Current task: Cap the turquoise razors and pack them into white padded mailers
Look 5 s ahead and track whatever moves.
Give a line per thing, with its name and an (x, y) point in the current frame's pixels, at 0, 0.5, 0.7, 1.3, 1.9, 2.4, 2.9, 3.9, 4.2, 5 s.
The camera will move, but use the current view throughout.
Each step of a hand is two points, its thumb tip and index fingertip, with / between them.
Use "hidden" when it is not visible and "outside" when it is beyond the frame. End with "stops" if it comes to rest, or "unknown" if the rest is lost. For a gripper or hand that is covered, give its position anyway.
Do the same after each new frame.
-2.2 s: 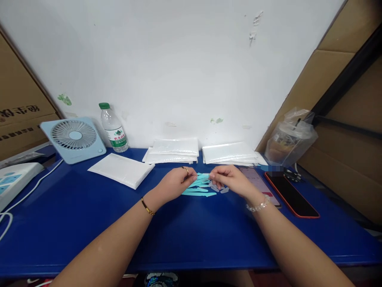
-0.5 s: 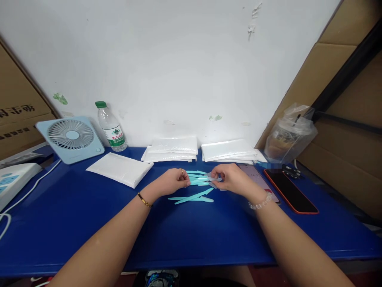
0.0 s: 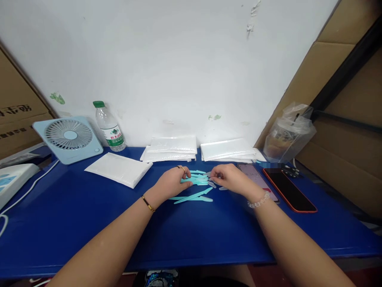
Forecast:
turquoise razor: hidden hidden hidden hidden hidden hidden hidden (194, 173) (199, 173) (199, 185)
left hand: (193, 185)/(190, 181) (194, 193)/(190, 194) (192, 188)/(189, 190) (192, 184)/(187, 186) (194, 197)/(190, 198) (187, 184)/(185, 186) (187, 185)/(185, 185) (188, 177)/(185, 178) (191, 178)/(188, 179) (194, 190)/(191, 190)
right hand: (212, 181)/(211, 181) (220, 182)/(214, 182) (218, 177)/(217, 176) (213, 181)/(213, 180) (226, 191)/(224, 189) (225, 185)/(219, 185) (228, 211)/(222, 206) (217, 166)/(219, 171) (208, 172)/(211, 178) (213, 174)/(214, 178)

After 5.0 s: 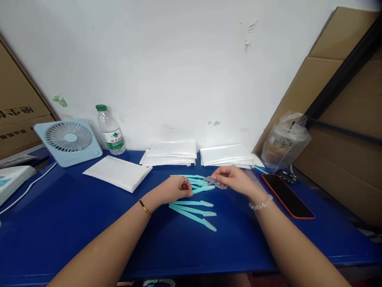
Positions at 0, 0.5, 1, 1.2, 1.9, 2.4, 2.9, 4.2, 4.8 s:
turquoise razor: (198, 190) (193, 199) stops
turquoise razor: hidden hidden hidden (194, 178) (199, 180) (193, 194) stops
left hand: (194, 195)/(190, 195) (189, 186)/(190, 183) (190, 182)/(188, 184) (188, 178)/(190, 180) (193, 182)/(191, 186) (188, 185)/(187, 184) (187, 181)/(184, 186) (189, 184)/(190, 182) (187, 181)/(185, 186)
right hand: (212, 179)/(214, 183) (218, 188)/(218, 188) (212, 175)/(215, 176) (214, 170)/(217, 172) (209, 174)/(212, 179) (214, 184)/(212, 186) (213, 184)/(211, 185) (212, 178)/(207, 178) (212, 183)/(212, 184)

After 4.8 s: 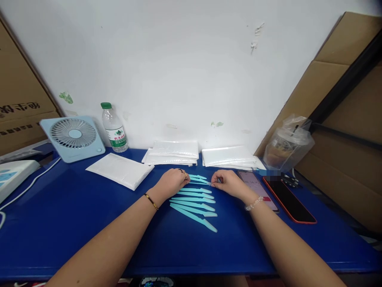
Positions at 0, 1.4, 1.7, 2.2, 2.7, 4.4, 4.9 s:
bunch of turquoise razors: (195, 200) (195, 200) (195, 200) (195, 200) (195, 200) (204, 191) (208, 188)
clear plastic razor cap: hidden (211, 180) (208, 183) (214, 183) (212, 169) hidden hidden
left hand: (189, 180)/(186, 185) (185, 180)/(184, 182) (188, 182)/(187, 183) (183, 176)/(182, 176) (184, 175)/(183, 177) (207, 204)/(200, 181) (202, 193)/(200, 186)
right hand: (213, 184)/(214, 184) (218, 180)/(215, 182) (213, 182)/(211, 184) (219, 183)/(219, 183) (216, 169)/(215, 168) unknown

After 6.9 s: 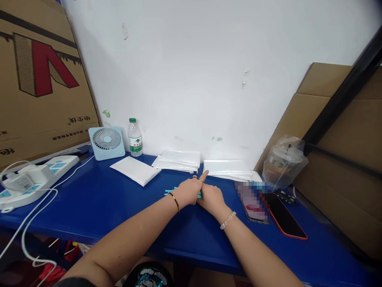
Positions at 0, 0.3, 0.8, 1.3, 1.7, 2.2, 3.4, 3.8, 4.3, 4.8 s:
white padded mailer: (135, 171) (135, 171) (135, 171) (135, 171) (135, 171) (135, 171) (135, 171) (143, 177) (149, 182) (161, 183)
bunch of turquoise razors: (186, 194) (186, 194) (185, 193) (185, 194) (194, 183) (196, 174) (213, 170) (196, 191) (202, 177) (200, 185)
left hand: (192, 200)/(206, 172) (192, 206)/(199, 173) (194, 203)/(201, 176) (200, 199)/(200, 172) (162, 155)/(164, 151) (203, 182)/(181, 166) (178, 165)/(171, 153) (166, 186)/(172, 185) (155, 197)/(170, 176) (169, 191)/(178, 180)
right hand: (197, 197)/(199, 189) (191, 196)/(194, 189) (195, 195)/(193, 188) (195, 194)/(194, 189) (201, 187)/(201, 188) (201, 186)/(200, 186) (205, 177)/(205, 178) (205, 199)/(207, 195) (205, 191)/(202, 188) (208, 190)/(207, 187)

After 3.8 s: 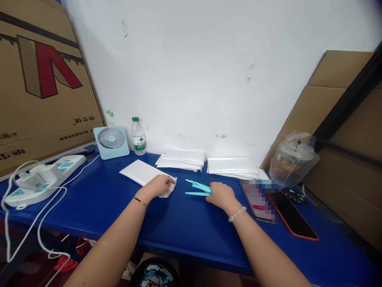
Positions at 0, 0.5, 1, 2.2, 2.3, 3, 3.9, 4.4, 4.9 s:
white padded mailer: (146, 175) (152, 180) (164, 181) (158, 177) (159, 171) (150, 160) (165, 152) (227, 163) (229, 165)
bunch of turquoise razors: (200, 189) (206, 175) (204, 184) (190, 174) (183, 166) hidden hidden hidden hidden
left hand: (170, 185)/(176, 184) (158, 195)/(174, 174) (173, 189)/(182, 178) (179, 186)/(187, 164) (177, 177)/(181, 156) (156, 159)/(158, 141) (152, 150)/(145, 140) (162, 157)/(157, 146) (177, 166)/(174, 157)
right hand: (209, 197)/(211, 193) (209, 189)/(206, 186) (212, 188)/(211, 185) (197, 170)/(193, 167) (186, 160)/(182, 159) (172, 149)/(162, 152) (175, 136)/(181, 141) (210, 150)/(213, 150) unknown

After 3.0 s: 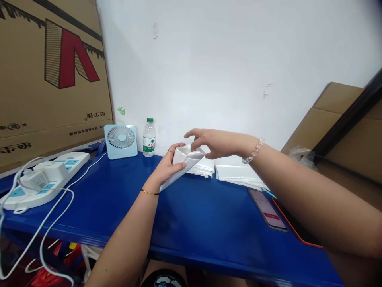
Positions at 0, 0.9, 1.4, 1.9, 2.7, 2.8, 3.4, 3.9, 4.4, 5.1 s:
white padded mailer: (182, 164) (190, 156) (239, 171) (241, 173) (243, 175) stops
white padded mailer: hidden hidden hidden (194, 163) (195, 179) (191, 174) (218, 154) (178, 158) (186, 168) (170, 161)
bunch of turquoise razors: hidden hidden hidden hidden hidden hidden (220, 190) (213, 190) (209, 196) (213, 195)
left hand: (188, 163)/(185, 145) (179, 153)/(172, 143) (182, 161)/(177, 150) (196, 171)/(191, 162) (184, 161)/(188, 161) (181, 158)/(182, 157) (231, 156)/(220, 144) (183, 154)/(177, 149) (178, 156)/(182, 155) (165, 156)/(169, 153)
right hand: (206, 155)/(196, 157) (202, 141)/(206, 147) (222, 157)/(224, 157) unknown

